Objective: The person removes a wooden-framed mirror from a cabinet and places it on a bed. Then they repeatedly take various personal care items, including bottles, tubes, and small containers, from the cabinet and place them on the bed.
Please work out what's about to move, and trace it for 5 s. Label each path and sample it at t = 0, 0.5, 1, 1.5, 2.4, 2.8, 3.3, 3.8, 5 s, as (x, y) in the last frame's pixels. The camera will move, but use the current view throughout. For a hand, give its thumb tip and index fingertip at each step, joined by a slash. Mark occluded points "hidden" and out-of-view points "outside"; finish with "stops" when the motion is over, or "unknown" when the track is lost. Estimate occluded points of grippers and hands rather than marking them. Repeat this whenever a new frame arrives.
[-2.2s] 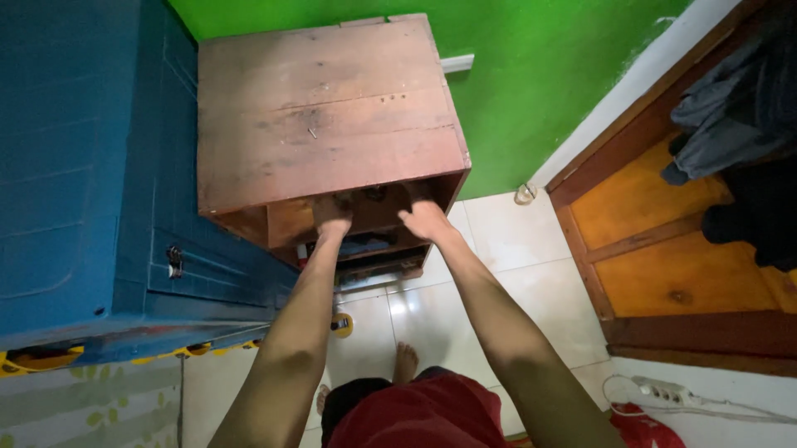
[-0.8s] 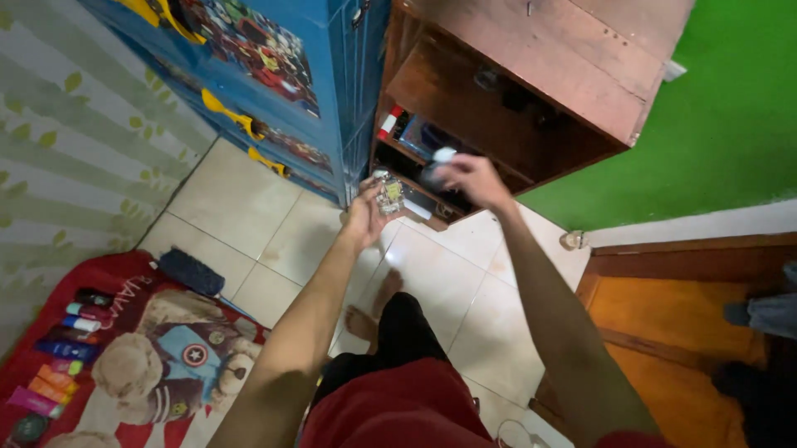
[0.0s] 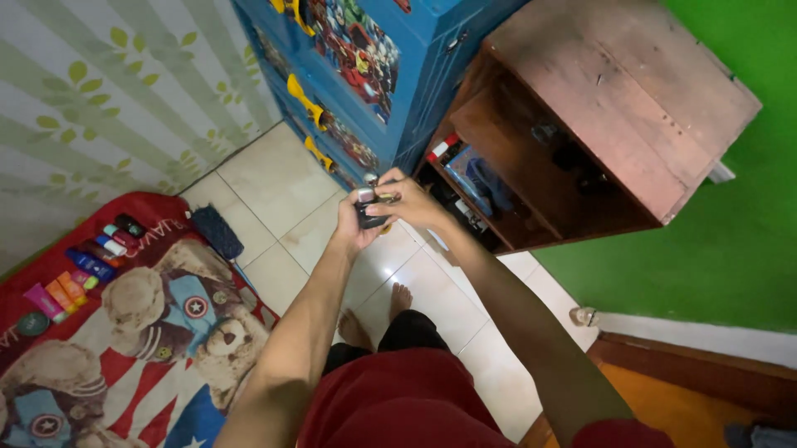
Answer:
clear perfume bottle with yellow label: (386, 195) (408, 188) (435, 193) (424, 198) (221, 296) (175, 361) (153, 342) (138, 329) (122, 293)
square black perfume bottle with silver cap: (370, 212) (401, 196) (432, 197) (419, 201) (200, 331) (153, 394) (173, 359) (132, 341) (107, 313)
clear bluish perfume bottle with black cap: (542, 132) (542, 132) hidden hidden (248, 255) (139, 284) (145, 279) (100, 281) hidden
left hand: (362, 190)/(386, 189) (398, 181)/(423, 170) (436, 178)/(464, 163) (400, 167)/(452, 167) (149, 347)/(165, 319) (78, 423)/(88, 403) (118, 371)/(122, 366) (80, 346)/(84, 343) (54, 317)/(53, 320)
right hand: (371, 213)/(371, 197) (431, 171)/(432, 163) (556, 115)/(565, 107) (556, 122)/(563, 115) (230, 265)/(220, 244) (96, 296)/(97, 279) (102, 288)/(102, 277) (72, 288)/(55, 281) (90, 311)/(47, 298)

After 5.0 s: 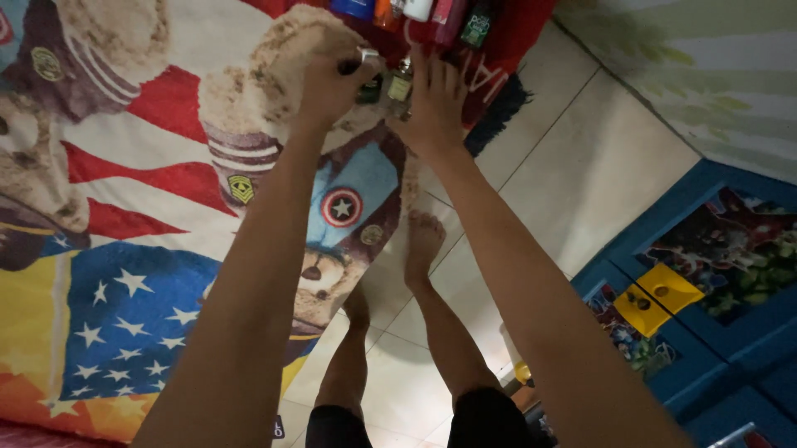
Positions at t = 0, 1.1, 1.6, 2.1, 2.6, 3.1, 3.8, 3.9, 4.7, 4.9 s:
clear perfume bottle with yellow label: (400, 87) (393, 117) stops
square black perfume bottle with silver cap: (367, 83) (373, 105) stops
left hand: (373, 67)/(363, 60) (436, 327)/(425, 274) outside outside outside outside outside outside outside outside
right hand: (388, 119)/(414, 45) (594, 347)/(630, 312) outside outside outside outside outside outside outside outside

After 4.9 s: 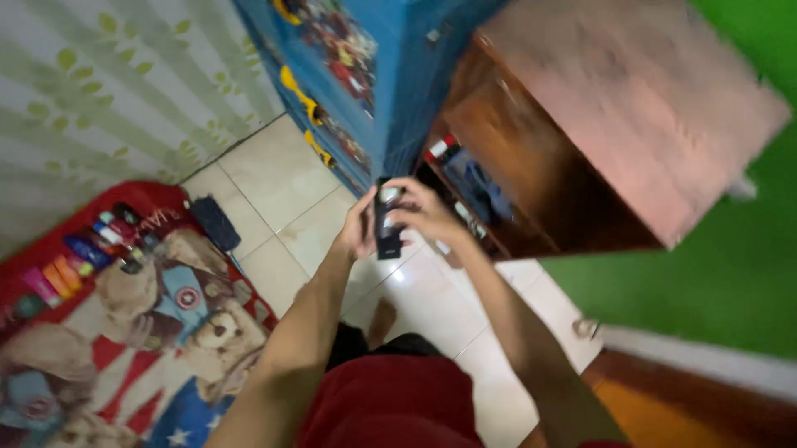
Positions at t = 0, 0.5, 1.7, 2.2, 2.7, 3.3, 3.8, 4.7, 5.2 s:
tall black spray bottle: (387, 221) (206, 283) (54, 301) (43, 291) (123, 277) stops
round dark perfume bottle with silver cap: (394, 209) (241, 245) (113, 273) (114, 274) (131, 275) stops
left hand: (372, 188)/(402, 196) (151, 289)/(167, 281) (36, 301)/(6, 310) (21, 288)/outside (44, 310)/(19, 314) (193, 214)/(175, 187) (414, 171)/(441, 141) (463, 200)/(478, 169) (464, 169)/(467, 168)
right hand: (392, 218)/(388, 187) (176, 265)/(155, 249) (57, 289)/(11, 275) (62, 290)/(22, 270) (67, 273)/(25, 251) (234, 195)/(234, 156) (450, 169)/(467, 143) (577, 145)/(596, 142) (519, 166)/(514, 158)

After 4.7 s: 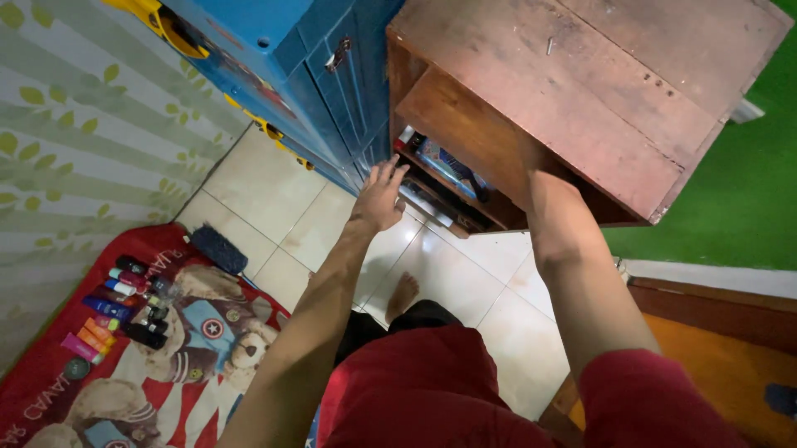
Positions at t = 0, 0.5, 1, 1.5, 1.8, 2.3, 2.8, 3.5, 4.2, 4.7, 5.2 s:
small pink perfume bottle: hidden (445, 151) (390, 210) (369, 218) (358, 221) (368, 222) (369, 201) (377, 197) (386, 193) (407, 190) (407, 187)
rectangular perfume bottle with pale blue label: hidden hidden hidden hidden hidden hidden (423, 177) (362, 226) (371, 217) (394, 209) (394, 207)
left hand: (400, 205)/(405, 165) (389, 171)/(398, 163) (367, 177)/(413, 180) (325, 194)/(379, 190) (312, 199)/(369, 193) (344, 197)/(380, 195) (371, 193)/(371, 190) (337, 180)/(381, 181) (346, 177)/(384, 187) (371, 172)/(407, 183) (372, 170)/(405, 182)
right hand: (523, 85)/(545, 72) (446, 153)/(440, 141) (443, 137)/(448, 132) (525, 87)/(539, 80) (539, 79)/(556, 69) (542, 80)/(564, 65) (435, 166)/(439, 126) (359, 217)/(356, 171) (572, 88)/(587, 88) (599, 73)/(615, 70) (541, 114)/(557, 107)

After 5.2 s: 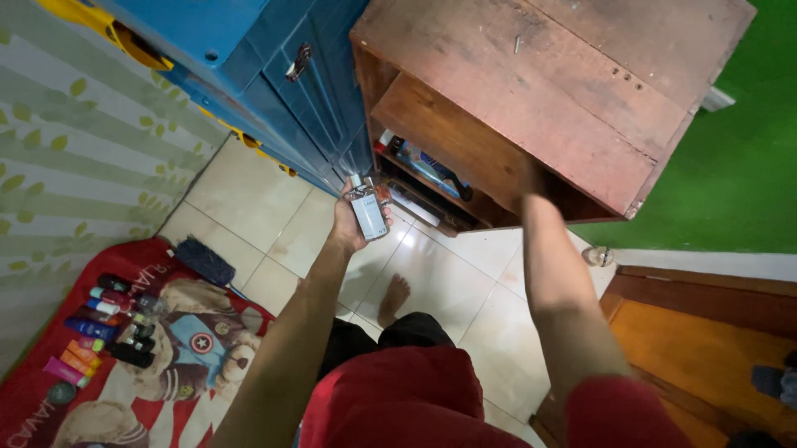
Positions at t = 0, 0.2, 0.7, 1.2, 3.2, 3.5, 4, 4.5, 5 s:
small pink perfume bottle: (381, 192) (370, 194) (254, 257) (175, 401) (124, 372) (135, 364) stops
rectangular perfume bottle with pale blue label: (367, 213) (352, 216) (224, 309) outside (73, 427) (79, 419) (124, 391) stops
small slim perfume vial: hidden (428, 150) (273, 248) (190, 330) (140, 363) stops
left hand: (345, 177)/(379, 187) (324, 184)/(358, 187) (173, 309)/(199, 292) outside outside/(46, 441) (68, 432)/(54, 438) (103, 401)/(92, 404) (129, 295)/(93, 279) (348, 212)/(341, 174)
right hand: (509, 114)/(524, 106) (418, 155)/(422, 142) (207, 299)/(208, 286) (110, 421)/(122, 413) (69, 411)/(64, 415) unknown

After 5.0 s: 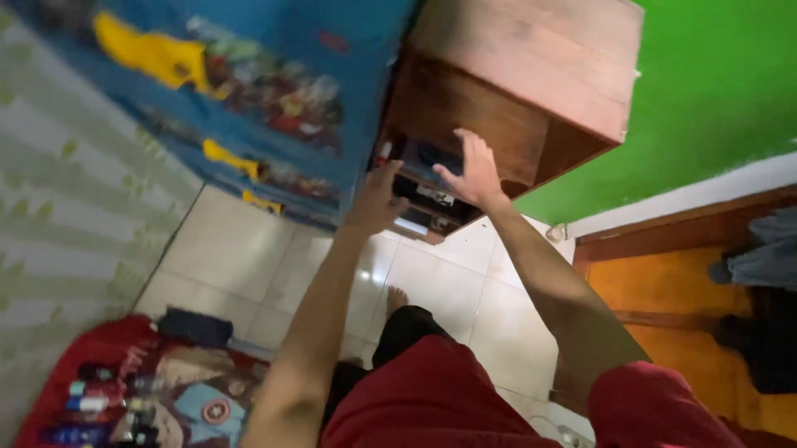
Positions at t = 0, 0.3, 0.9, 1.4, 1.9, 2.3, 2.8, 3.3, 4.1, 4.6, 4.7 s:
black torso-shaped perfume bottle with gold top: hidden hidden hidden (478, 143) (394, 229) (384, 242) (388, 243) (405, 237) (414, 231) stops
left hand: (401, 202)/(392, 164) (467, 195)/(466, 161) (463, 165)/(460, 143) (424, 170)/(421, 162) (362, 217)/(397, 215) (353, 226)/(395, 230) (358, 227)/(400, 236) (373, 221)/(414, 228) (382, 215)/(420, 224) (387, 210)/(419, 216) (388, 209)/(418, 211)
right hand: (436, 168)/(458, 133) (516, 117)/(540, 114) (520, 96)/(534, 100) (469, 143)/(482, 138) (389, 220)/(403, 176) (389, 207)/(379, 199) (396, 202)/(384, 202) (411, 204)/(407, 202) (417, 188)/(405, 195) (417, 181)/(409, 185) (437, 171)/(430, 171)

